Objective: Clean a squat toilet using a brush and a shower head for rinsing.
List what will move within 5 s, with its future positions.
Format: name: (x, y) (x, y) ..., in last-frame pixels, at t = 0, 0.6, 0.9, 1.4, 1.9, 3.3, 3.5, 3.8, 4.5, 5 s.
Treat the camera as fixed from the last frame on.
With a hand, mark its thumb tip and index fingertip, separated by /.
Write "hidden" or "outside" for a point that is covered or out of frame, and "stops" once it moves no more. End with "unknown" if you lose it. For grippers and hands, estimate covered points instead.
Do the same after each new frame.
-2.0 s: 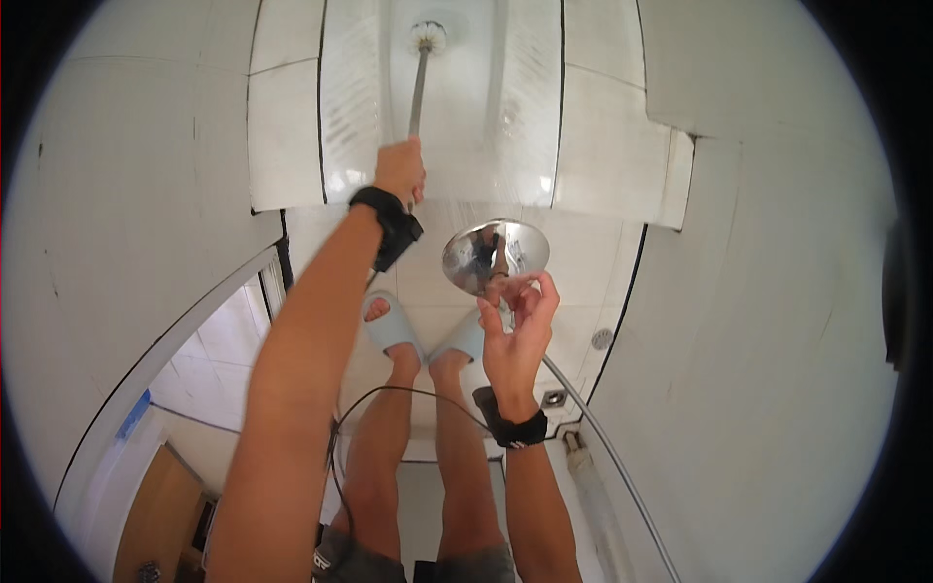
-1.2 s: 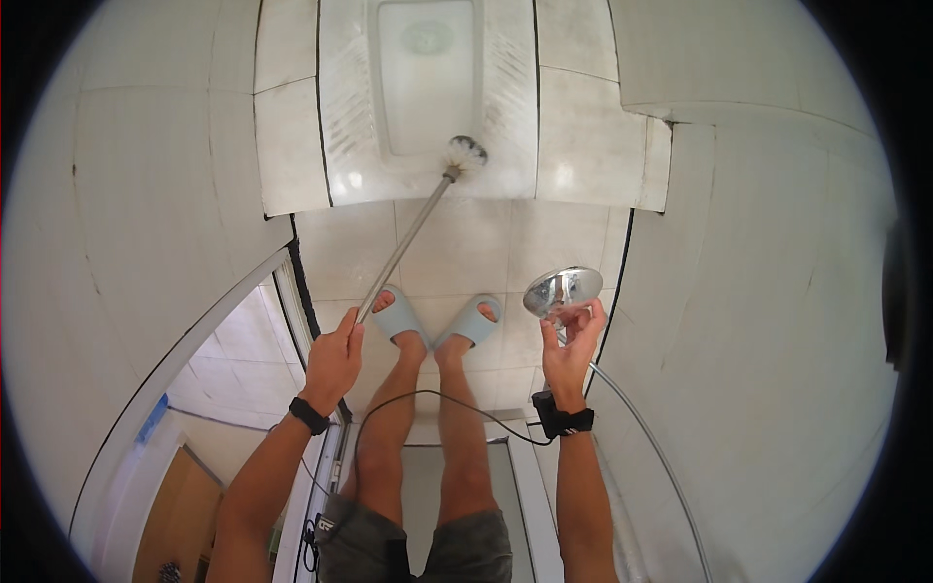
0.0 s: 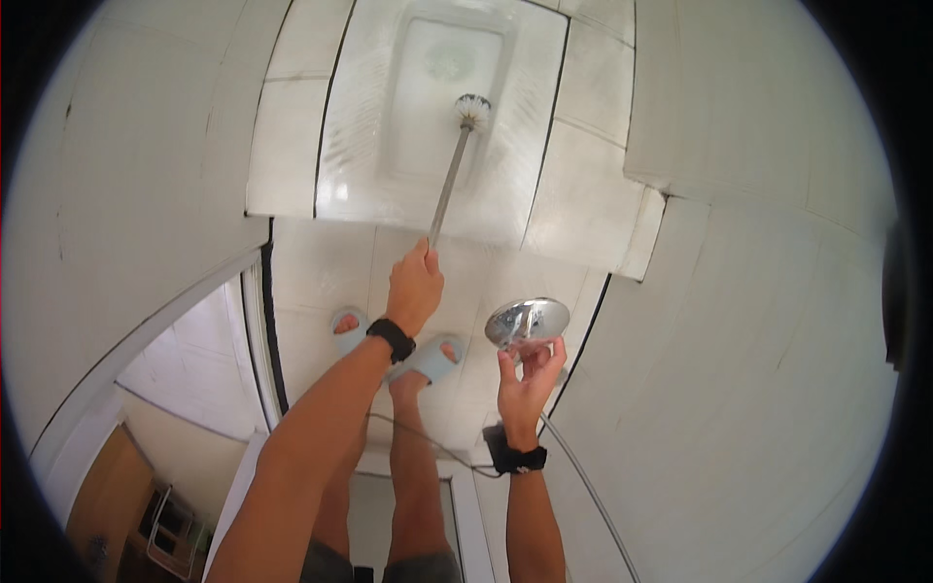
long-handled toilet brush: (452, 175) (464, 187) (468, 147) (456, 209) (442, 193) (425, 196) (420, 184) (420, 166) (500, 211) (518, 219)
chrome shower head: (528, 324) (540, 281) (541, 249) (535, 278) (532, 274) (520, 285) (519, 275) (511, 262) (554, 303) (573, 289)
left hand: (432, 252)/(430, 255) (434, 262)/(430, 251) (441, 211)/(439, 212) (413, 274)/(411, 263) (387, 242)/(383, 237) (357, 241)/(343, 245) (347, 238)/(335, 250) (359, 220)/(343, 230) (443, 279)/(438, 277) (499, 317)/(484, 267)
right hand: (503, 353)/(549, 332) (524, 317)/(570, 291) (521, 292)/(570, 262) (518, 315)/(563, 287) (509, 309)/(555, 283) (507, 327)/(557, 308) (508, 317)/(557, 298) (501, 307)/(549, 282) (535, 333)/(581, 319) (546, 316)/(594, 307)

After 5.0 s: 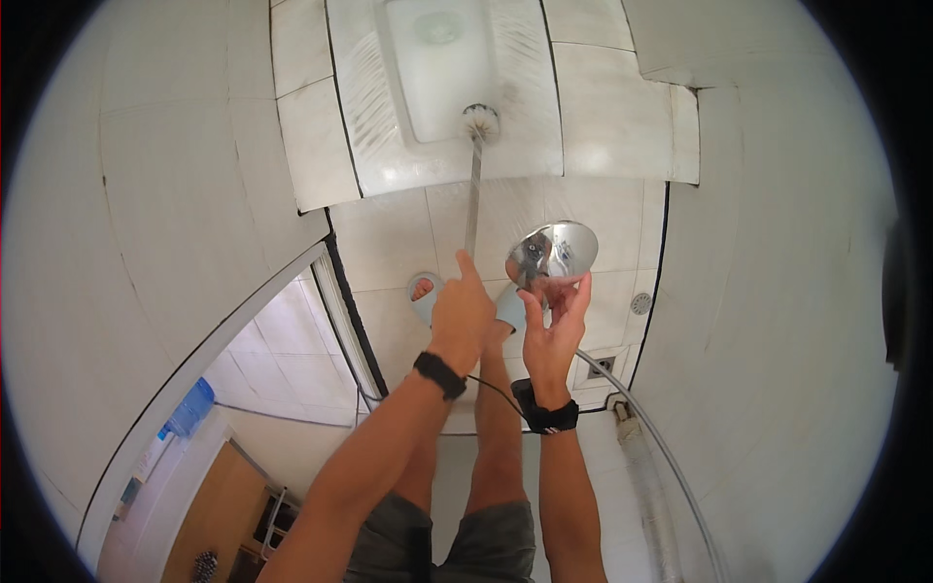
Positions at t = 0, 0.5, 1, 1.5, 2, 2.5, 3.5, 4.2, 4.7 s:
long-handled toilet brush: (474, 189) (480, 197) (450, 212) (326, 241) (415, 198) (412, 203) (365, 213) (288, 282) (323, 251)
chrome shower head: (553, 255) (568, 259) (558, 245) (530, 248) (531, 239) (535, 242) (531, 247) (441, 261) (441, 256)
left hand: (490, 299)/(458, 255) (506, 311)/(471, 270) (493, 321)/(458, 283) (353, 327)/(338, 305) (432, 289)/(418, 257) (442, 285)/(417, 255) (367, 290)/(362, 269) (263, 375)/(257, 350) (271, 334)/(268, 311)
right hand: (530, 295)/(582, 266) (544, 297)/(593, 265) (529, 294)/(580, 255) (517, 296)/(560, 254) (515, 290)/(559, 249) (510, 291)/(559, 253) (508, 298)/(561, 255) (444, 303)/(475, 250) (447, 295)/(477, 251)

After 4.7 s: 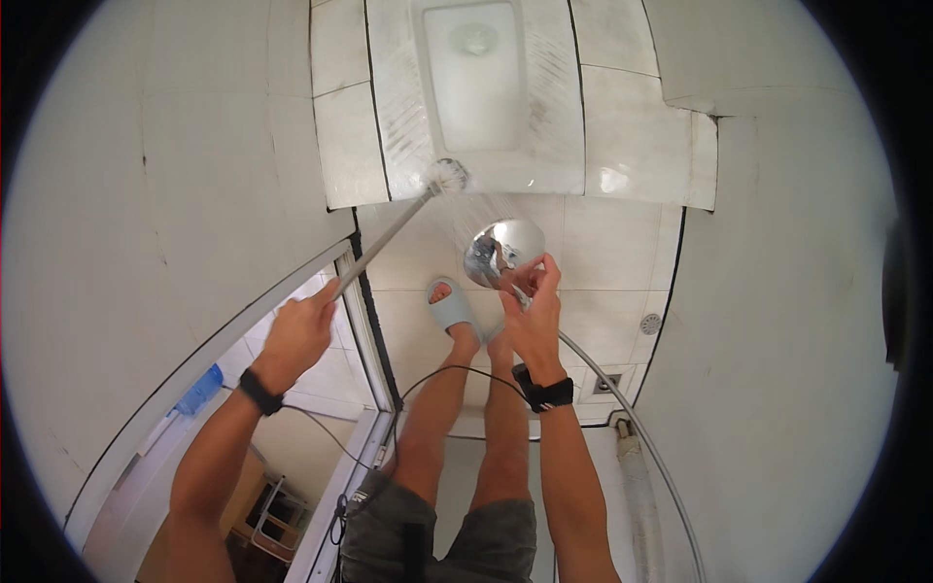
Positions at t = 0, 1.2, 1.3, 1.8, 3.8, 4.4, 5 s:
long-handled toilet brush: (391, 233) (408, 203) (401, 170) (423, 211) (329, 367) (287, 294) (321, 397)
chrome shower head: (504, 255) (514, 271) (503, 266) (501, 272) (744, 502) hidden outside
left hand: (325, 303)/(327, 282) (368, 277)/(360, 296) (367, 256)/(359, 278) (391, 285)/(385, 309) (319, 463)/(319, 474) (286, 378)/(281, 374) (299, 466)/(301, 466)
right hand: (505, 294)/(540, 255) (517, 303)/(552, 271) (514, 303)/(549, 270) (511, 309)/(544, 270) (719, 513)/(750, 511) unknown

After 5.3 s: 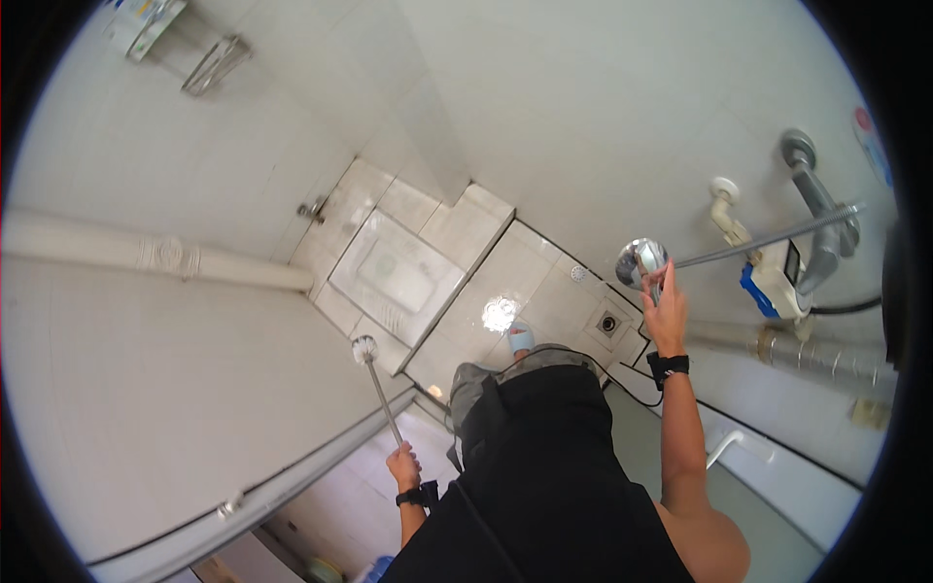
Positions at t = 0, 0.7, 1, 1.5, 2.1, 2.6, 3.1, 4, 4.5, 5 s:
long-handled toilet brush: (382, 396) (423, 448) (426, 443) (411, 422) (443, 442) (434, 443) (436, 437) (432, 435) (436, 438) (440, 443)
chrome shower head: (641, 264) (618, 296) (627, 290) (610, 274) (616, 276) (609, 281) (618, 287) (614, 292) (616, 293) (606, 293)
left hand: (404, 441)/(411, 448) (447, 478)/(454, 484) (445, 469)/(449, 475) (429, 451)/(435, 455) (458, 468)/(462, 472) (453, 473)/(457, 475) (455, 469)/(454, 470) (442, 460)/(450, 464) (444, 461)/(452, 465) (452, 468)/(458, 472)
right hand: (647, 296)/(672, 259) (618, 318)/(627, 306) (618, 314)/(630, 301) (607, 300)/(618, 281) (613, 301)/(622, 285) (605, 305)/(618, 287) (612, 313)/(624, 296) (609, 317)/(620, 299) (609, 319)/(622, 300) (603, 318)/(613, 300)

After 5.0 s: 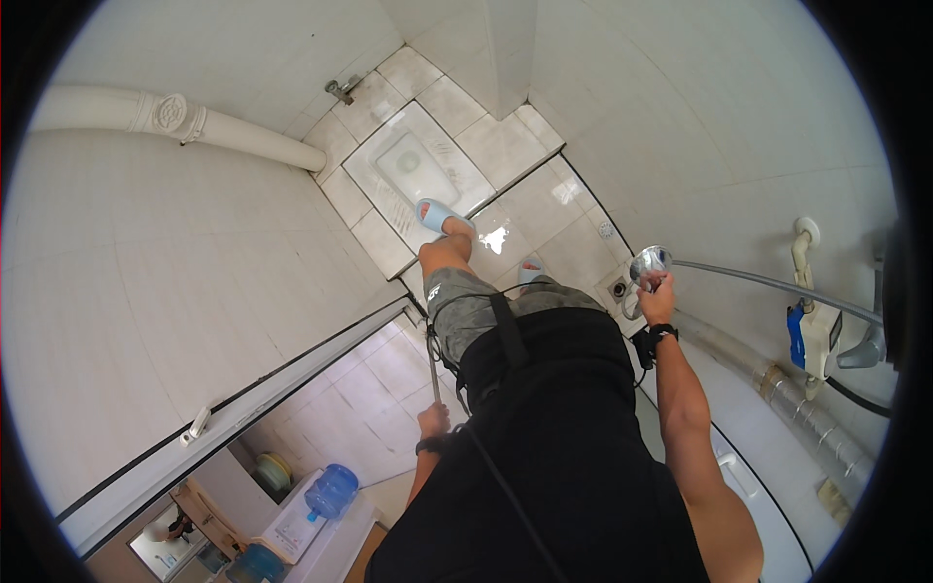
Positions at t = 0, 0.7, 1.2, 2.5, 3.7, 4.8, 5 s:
long-handled toilet brush: (433, 369) (431, 366) (434, 367) (431, 365) hidden (383, 286) (382, 292)
chrome shower head: (650, 265) (645, 265) (646, 262) (640, 260) (689, 245) (848, 317) (845, 321)
left hand: (439, 399)/(445, 405) (438, 395)/(444, 400) (441, 394)/(447, 400) (437, 390)/(441, 396) (422, 392)/(421, 398) (386, 335)/(389, 339) (389, 341)/(392, 344)
right hand: (639, 289)/(656, 275) (637, 289)/(651, 272) (634, 284)/(651, 270) (630, 282)/(645, 268) (677, 267)/(705, 260) (818, 338)/(848, 341) (817, 343)/(850, 343)

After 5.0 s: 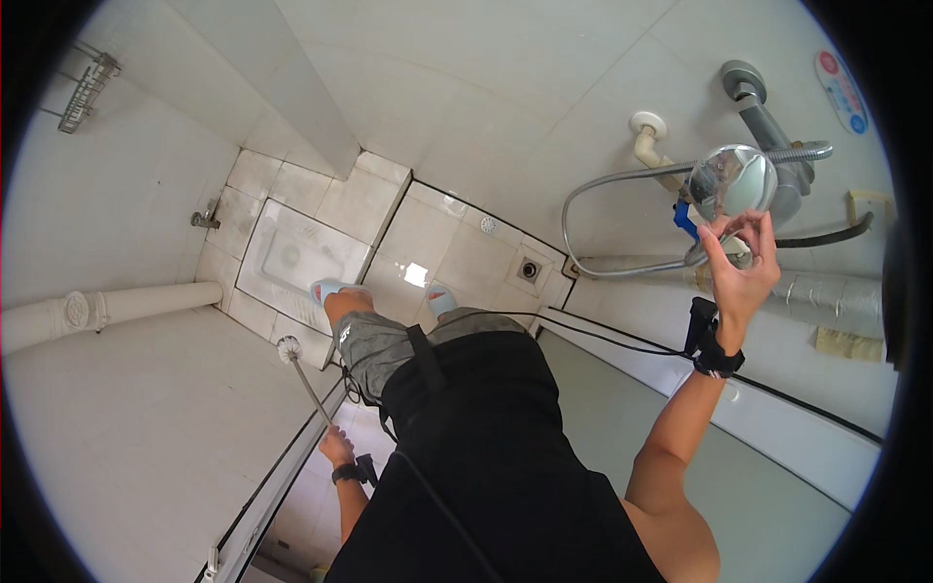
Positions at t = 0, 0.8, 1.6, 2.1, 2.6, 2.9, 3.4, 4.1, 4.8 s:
long-handled toilet brush: (309, 388) (282, 348) (371, 227) (371, 198) (390, 194) (394, 197) (377, 187) (380, 197) (369, 214)
chrome shower head: (732, 185) (575, 251) (436, 257) (436, 246) (450, 236) (449, 240) (447, 238) (440, 232) (375, 250)
left hand: (335, 426)/(339, 427) (304, 395)/(311, 399) (371, 272)/(368, 273) (379, 228)/(386, 231) (398, 221)/(406, 224) (399, 221)/(408, 224) (381, 214)/(388, 217) (386, 227)/(392, 230) (392, 248)/(391, 254)
right hand: (708, 229)/(752, 203) (578, 272)/(602, 240) (430, 267)/(445, 249) (430, 257)/(446, 238) (438, 250)/(456, 230) (440, 251)/(457, 231) (434, 254)/(453, 235) (427, 247)/(446, 225) (381, 264)/(389, 246)

